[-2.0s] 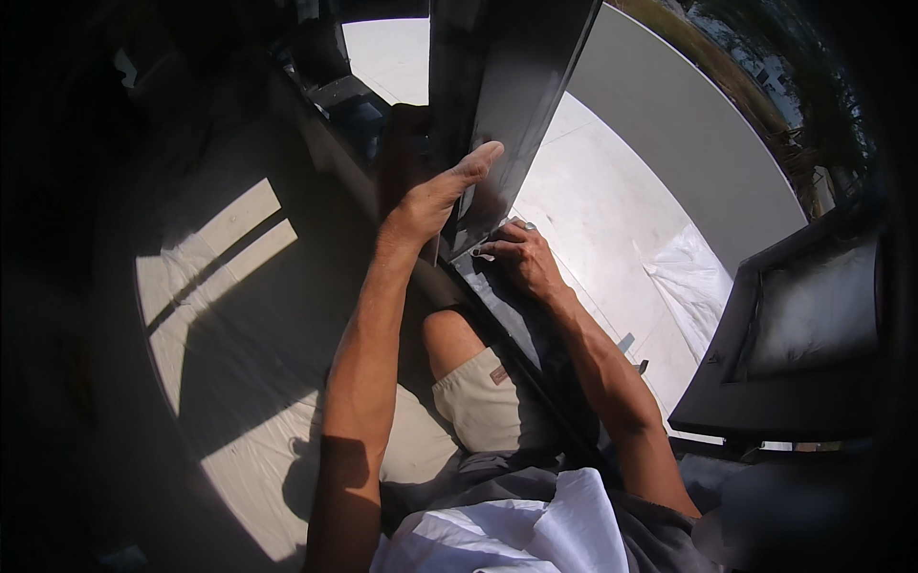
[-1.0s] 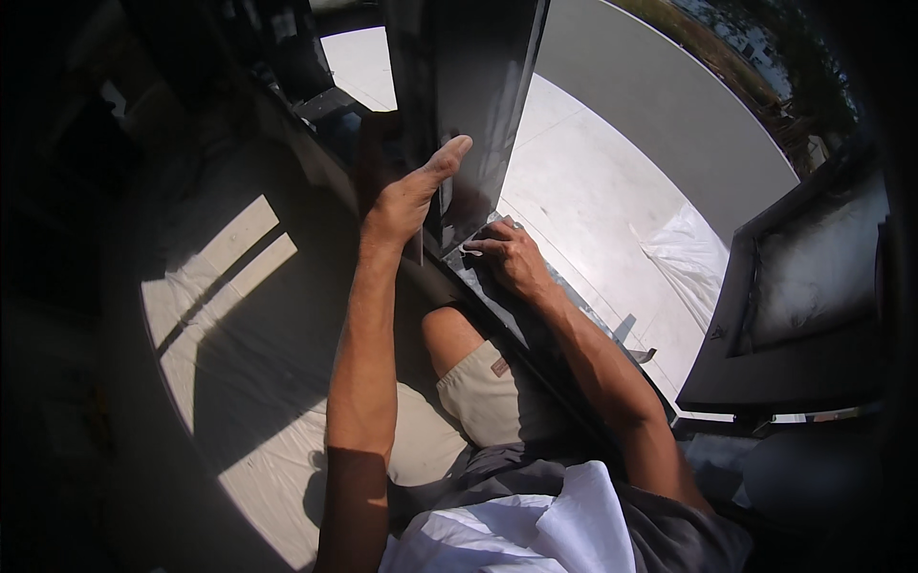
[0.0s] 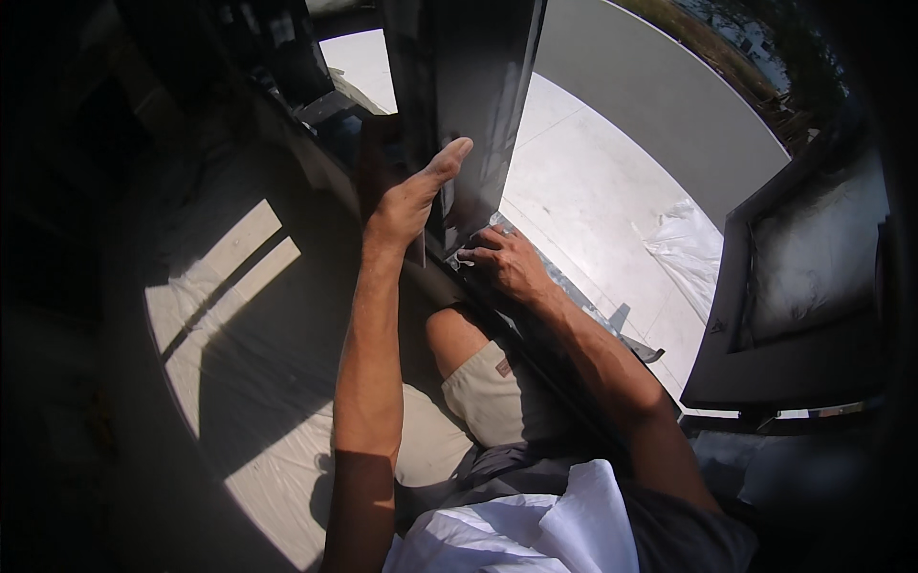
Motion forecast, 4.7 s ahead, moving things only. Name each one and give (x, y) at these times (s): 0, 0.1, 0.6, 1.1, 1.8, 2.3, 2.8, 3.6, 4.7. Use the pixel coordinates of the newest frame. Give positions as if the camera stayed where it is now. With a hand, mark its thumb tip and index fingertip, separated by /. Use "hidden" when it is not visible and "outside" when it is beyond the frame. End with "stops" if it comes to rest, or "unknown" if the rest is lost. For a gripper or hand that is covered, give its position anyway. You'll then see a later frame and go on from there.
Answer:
folded gray sandpaper: (462, 261) (475, 256) (482, 308) (520, 233) (532, 273) (519, 244) (560, 275) (541, 257) (693, 271)
pinkish sandpaper piece: (422, 251) (426, 251) (403, 250) (413, 248) (422, 248) (424, 247) (409, 251) (402, 251) (556, 395)
black window sash with plastic-covered pane: (810, 272) (810, 272) (810, 272) (810, 272) (810, 272) (810, 272) (810, 272) (810, 272) (787, 233)
left hand: (455, 163)/(458, 144) (459, 162)/(466, 146) (429, 162)/(423, 149) (438, 166)/(435, 147) (446, 164)/(447, 142) (454, 160)/(443, 142) (433, 165)/(423, 144) (418, 163)/(405, 140) (625, 423)/(629, 414)
right hand: (485, 270)/(470, 257) (487, 275)/(466, 261) (491, 316)/(485, 307) (513, 235)/(530, 233) (517, 273)/(541, 267) (505, 248)/(533, 246) (543, 281)/(560, 281) (523, 268)/(543, 267) (694, 244)/(678, 253)

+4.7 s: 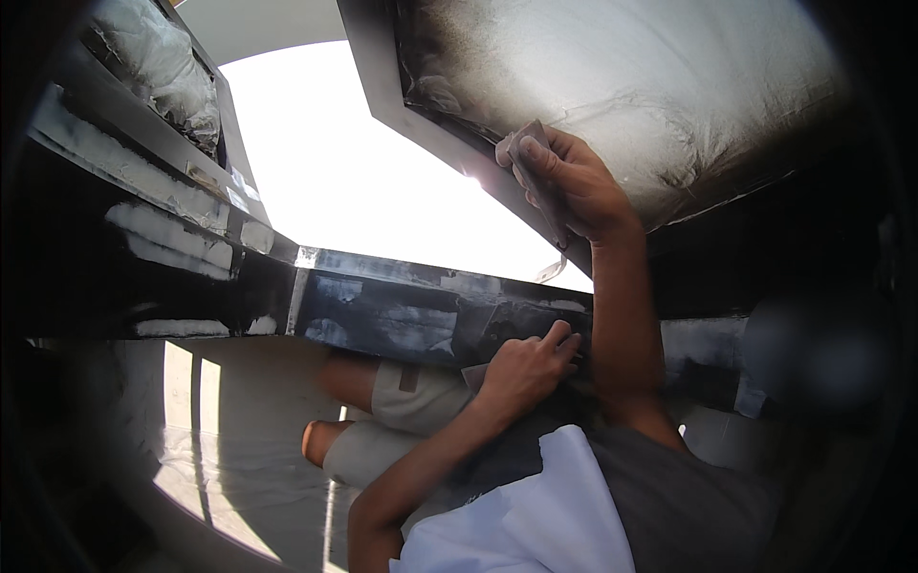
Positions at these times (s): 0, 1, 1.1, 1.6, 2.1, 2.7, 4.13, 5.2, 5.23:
folded gray sandpaper: (534, 175) (684, 232) (685, 233) (672, 208) (664, 186) (662, 177) (655, 185) (575, 334) (573, 334)
black window sash with plastic-covered pane: (631, 100) (650, 116) (654, 115) (657, 115) (651, 111) (655, 102) (654, 110) (663, 150) (663, 150)
metal window stay hook: (552, 341) (538, 222) (550, 230) (550, 241) (506, 225) (556, 245) (551, 250) (530, 276) (530, 276)
left hand: (566, 362)/(566, 349) (535, 244)/(524, 242) (541, 248)/(531, 246) (543, 255)/(535, 253) (514, 227)/(498, 229) (555, 259)/(542, 251) (549, 261)/(534, 251) (348, 262)/(350, 252) (348, 262)/(350, 252)
right hand: (512, 144)/(504, 163) (710, 207)/(687, 197) (708, 206)/(689, 194) (696, 172)/(681, 161) (679, 150)/(666, 138) (675, 135)/(666, 126) (661, 144)/(656, 141) (569, 331)/(578, 325) (568, 332)/(578, 325)

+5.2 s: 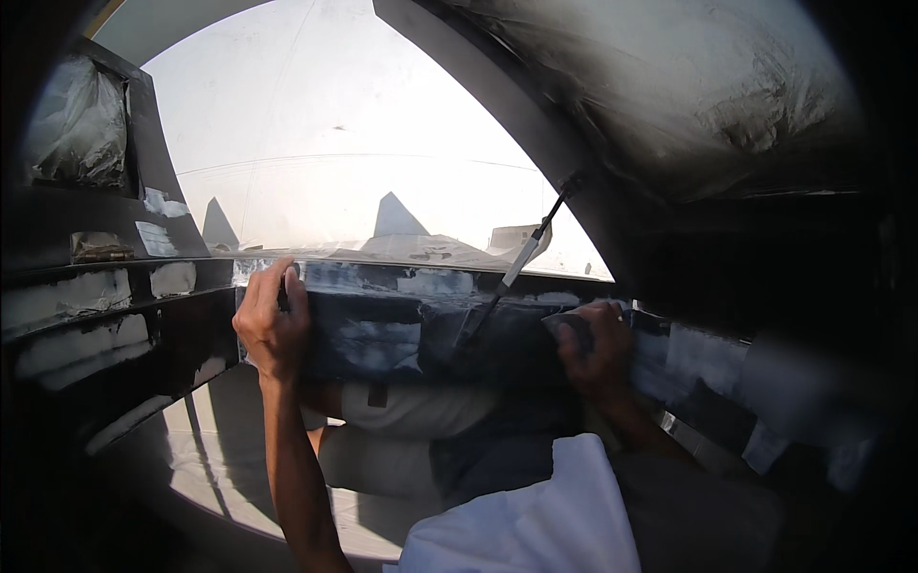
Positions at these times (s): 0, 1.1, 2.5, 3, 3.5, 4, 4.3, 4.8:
folded gray sandpaper: (568, 328) (573, 302) (571, 301) (569, 400) (575, 404) (583, 407) (589, 410) hidden
pinkish sandpaper piece: hidden hidden hidden hidden (267, 335) (263, 347) (263, 345) (304, 448)
wooden-handled paintbrush: hidden hidden hidden (582, 376) hidden hidden hidden (515, 250)
left hand: (290, 271)/(290, 259) (306, 275)/(292, 266) (326, 252)/(301, 255) (329, 264)/(312, 267) (333, 260)/(318, 262) (330, 258)/(316, 272) (325, 256)/(313, 266) (227, 346)/(255, 342)
right hand: (563, 326)/(574, 317) (573, 304)/(588, 289) (566, 301)/(582, 283) (569, 388)/(567, 396) (546, 362)/(552, 370) (568, 380)/(575, 373) (589, 420)/(591, 409) (494, 273)/(522, 237)

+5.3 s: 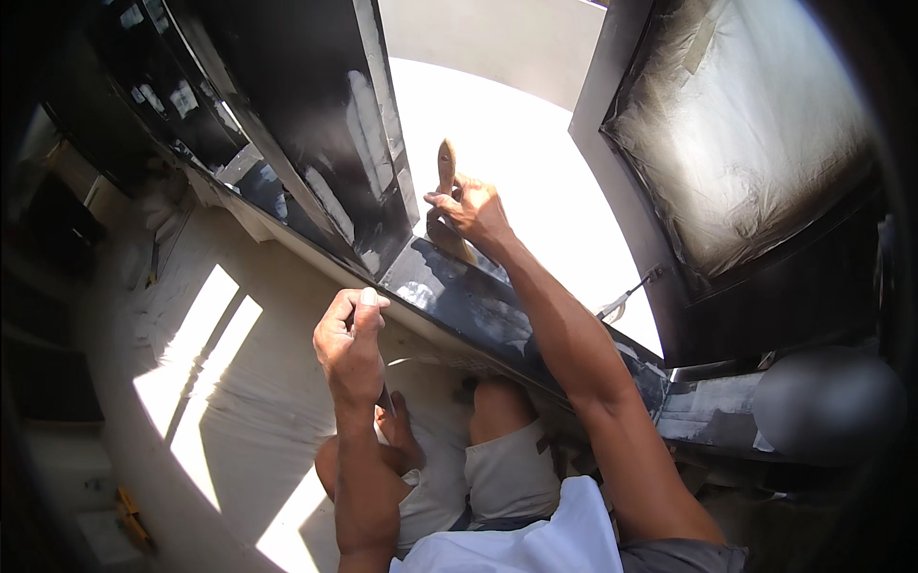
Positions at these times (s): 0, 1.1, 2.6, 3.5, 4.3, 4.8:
folded gray sandpaper: hidden (497, 249) hidden hidden (514, 236) hidden
wooden-handled paintbrush: (446, 201) (478, 184) (451, 166) (465, 179) stops
left hand: (372, 292)/(385, 304) (364, 305)/(374, 317) (389, 305)/(393, 319) (402, 307)/(404, 320) (416, 310)/(416, 321) (422, 311)/(417, 321)
right hand: (436, 202)/(448, 199) (461, 178)/(475, 200) (437, 182)/(456, 183) (443, 189)/(462, 187) (454, 180)/(469, 177) (449, 184)/(457, 190)

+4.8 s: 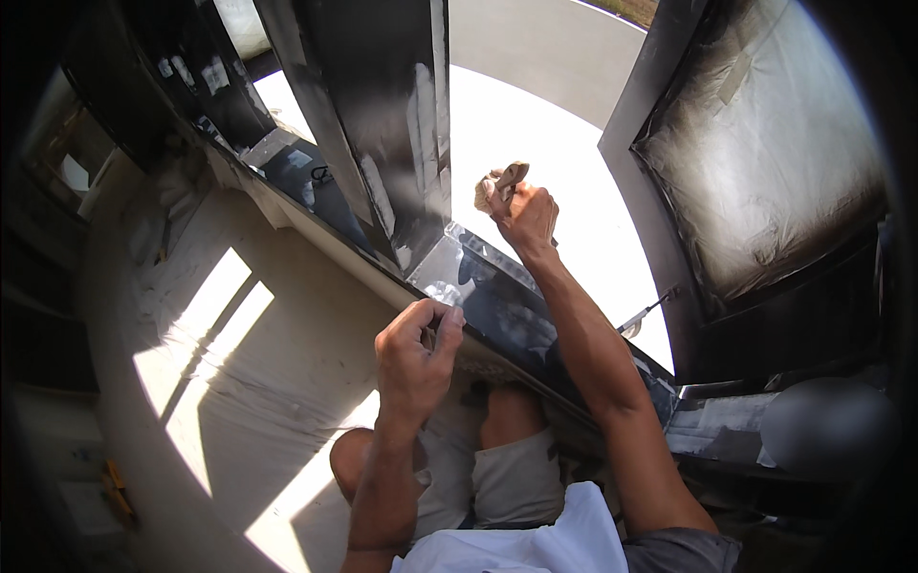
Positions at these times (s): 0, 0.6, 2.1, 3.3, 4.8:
folded gray sandpaper: hidden hidden hidden (558, 283) (490, 241)
wooden-handled paintbrush: (499, 188) (467, 237) (671, 343) hidden hidden
left hand: (456, 312)/(449, 322) (430, 307)/(429, 317) (462, 266)/(475, 246) (473, 260)/(482, 254) (465, 248)/(471, 245)
right hand: (483, 188)/(489, 194) (464, 217)/(466, 206) (668, 340)/(672, 334) (554, 250)/(553, 247) (485, 248)/(494, 241)

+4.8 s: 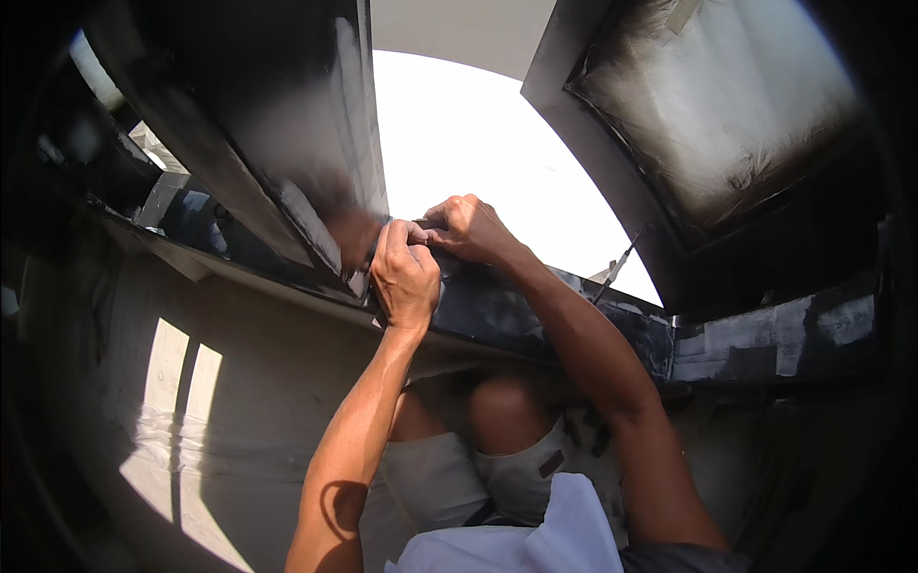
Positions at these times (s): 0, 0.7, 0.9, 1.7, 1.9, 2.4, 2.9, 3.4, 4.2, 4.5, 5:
folded gray sandpaper: (430, 226) (426, 227) (403, 222) (570, 447) (498, 437) (547, 407) (574, 445) (549, 322) (427, 246) (405, 240) (431, 250)
left hand: (409, 246)/(414, 240) (401, 245)/(406, 237) (402, 242)/(405, 233) (400, 243)/(400, 236) (398, 241)/(397, 232) (412, 250)/(410, 243) (427, 257)/(429, 249) (427, 252)/(430, 247) (392, 264)/(396, 255) stops
right hand: (428, 236)/(434, 224) (424, 235)/(422, 224) (423, 228)/(412, 213) (558, 435)/(567, 442) (505, 427)/(517, 423) (542, 423)/(546, 404) (567, 437)/(565, 418) (556, 302)/(538, 287) (426, 252)/(425, 243) (411, 250)/(412, 238) (427, 256)/(423, 246)

